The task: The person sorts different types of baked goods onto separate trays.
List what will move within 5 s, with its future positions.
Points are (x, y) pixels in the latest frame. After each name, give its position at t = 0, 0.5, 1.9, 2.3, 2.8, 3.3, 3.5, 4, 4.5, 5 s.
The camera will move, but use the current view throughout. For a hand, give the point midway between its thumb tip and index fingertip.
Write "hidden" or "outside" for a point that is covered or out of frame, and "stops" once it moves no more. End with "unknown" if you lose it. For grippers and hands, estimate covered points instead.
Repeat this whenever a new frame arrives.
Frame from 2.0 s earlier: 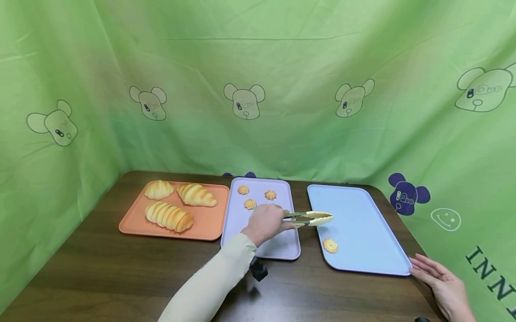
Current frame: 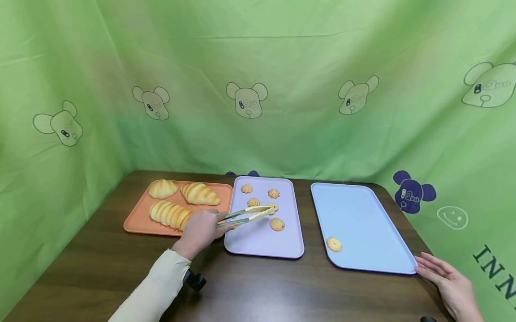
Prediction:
metal tongs with cream tips: (244, 216) (238, 223) (280, 229) (300, 234) (308, 234) (314, 238) (313, 238) (311, 238) (311, 237) (305, 235)
plain pale round cookie: (262, 211) (256, 218) (256, 223) stops
yellow swirl cookie: (334, 244) (334, 244) (334, 244) (334, 244) (334, 244) (334, 244) (334, 244) (336, 244) (340, 240) (340, 235)
left hand: (244, 225) (238, 231) (280, 233) (299, 239) (305, 238) (313, 238) (312, 239) (307, 242) (306, 240) (302, 240)

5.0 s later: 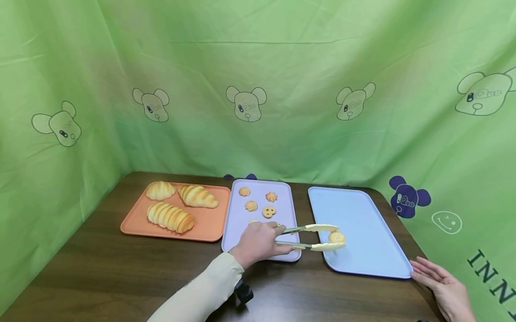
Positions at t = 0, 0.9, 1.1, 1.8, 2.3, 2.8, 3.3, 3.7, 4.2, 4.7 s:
metal tongs with cream tips: (303, 238) (280, 241) (274, 241) (243, 238) (228, 240) (213, 243) (207, 245) (207, 244) (209, 253) (217, 268)
yellow swirl cookie: (337, 238) (313, 240) (306, 239) (277, 231) (261, 232) (242, 235) (238, 235) stops
left hand: (300, 242) (279, 244) (274, 243) (245, 246) (229, 249) (212, 252) (208, 254) (208, 253) (213, 258) (223, 270)

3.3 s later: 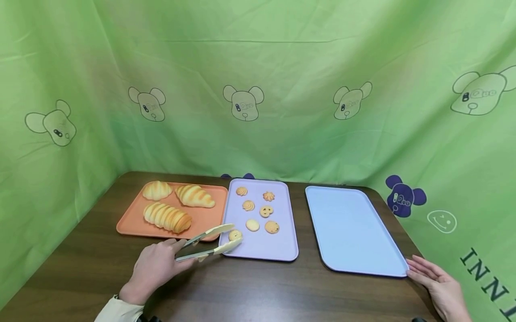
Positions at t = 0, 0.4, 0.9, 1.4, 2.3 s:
metal tongs with cream tips: (204, 245) (204, 244) (206, 253) (214, 268) hidden
left hand: (205, 254) (205, 253) (210, 258) (220, 270) unknown

